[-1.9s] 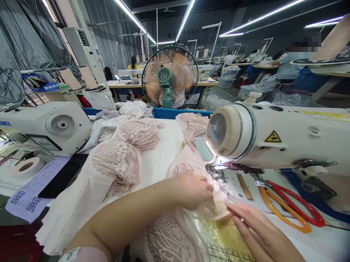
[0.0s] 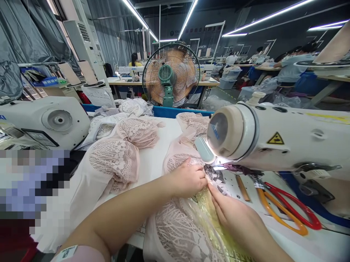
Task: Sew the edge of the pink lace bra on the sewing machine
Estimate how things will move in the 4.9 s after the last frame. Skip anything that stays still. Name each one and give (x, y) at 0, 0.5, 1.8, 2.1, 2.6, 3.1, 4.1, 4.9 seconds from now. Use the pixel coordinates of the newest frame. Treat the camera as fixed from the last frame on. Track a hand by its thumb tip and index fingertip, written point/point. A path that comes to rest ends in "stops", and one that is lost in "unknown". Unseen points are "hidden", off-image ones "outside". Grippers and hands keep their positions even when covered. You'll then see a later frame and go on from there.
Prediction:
pink lace bra: (180, 196) (180, 195) (182, 195) (183, 193) (181, 189) (178, 190) (182, 182) (187, 192)
left hand: (200, 183)/(202, 185) (198, 181)/(200, 185) (207, 193)/(206, 180) (206, 192)/(206, 179) (203, 180)/(203, 169) (193, 193)/(192, 195) (185, 162)/(188, 161) (207, 197)/(199, 186)
right hand: (219, 199)/(207, 183) (216, 195)/(209, 183) (218, 199)/(209, 189) (239, 190)/(232, 194) (227, 200)/(241, 218) (219, 209)/(230, 226) (198, 205)/(199, 216) (219, 212)/(211, 200)

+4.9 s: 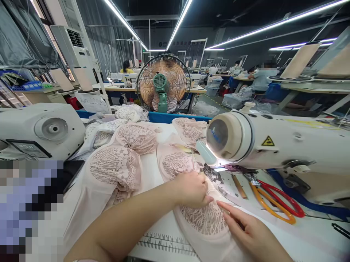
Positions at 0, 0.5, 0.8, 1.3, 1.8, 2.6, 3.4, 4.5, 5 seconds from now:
pink lace bra: (191, 196) (192, 195) (192, 195) (191, 194) (192, 193) (192, 188) (191, 175) (195, 169) (193, 166)
left hand: (212, 200)/(203, 190) (216, 195)/(205, 183) (216, 196)/(205, 183) (216, 198)/(206, 184) (213, 194)/(203, 180) (203, 183)/(195, 174) (196, 200)/(192, 164) (197, 177)/(195, 163) (219, 228)/(214, 202)
right hand: (224, 213)/(214, 202) (221, 205)/(213, 194) (220, 201)/(212, 192) (221, 199)/(212, 190) (222, 198)/(212, 189) (222, 199)/(212, 192) (223, 196)/(211, 185) (226, 204)/(214, 194) unknown

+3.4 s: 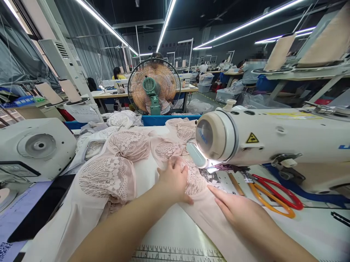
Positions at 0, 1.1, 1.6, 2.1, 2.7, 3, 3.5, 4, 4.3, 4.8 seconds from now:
pink lace bra: (187, 178) (190, 171) (187, 169) (183, 162) (179, 154) (178, 151) (178, 151) (176, 148) (175, 143) (163, 137)
left hand: (192, 205)/(187, 167) (192, 180)/(189, 165) (217, 233)/(211, 205) (204, 208)/(204, 194) (195, 190)/(199, 188) (196, 189)/(197, 189) (200, 199)/(201, 192) (192, 181)/(196, 183) (190, 176)/(192, 171) (180, 163)/(173, 155)
right hand: (220, 197)/(208, 186) (223, 205)/(211, 195) unknown

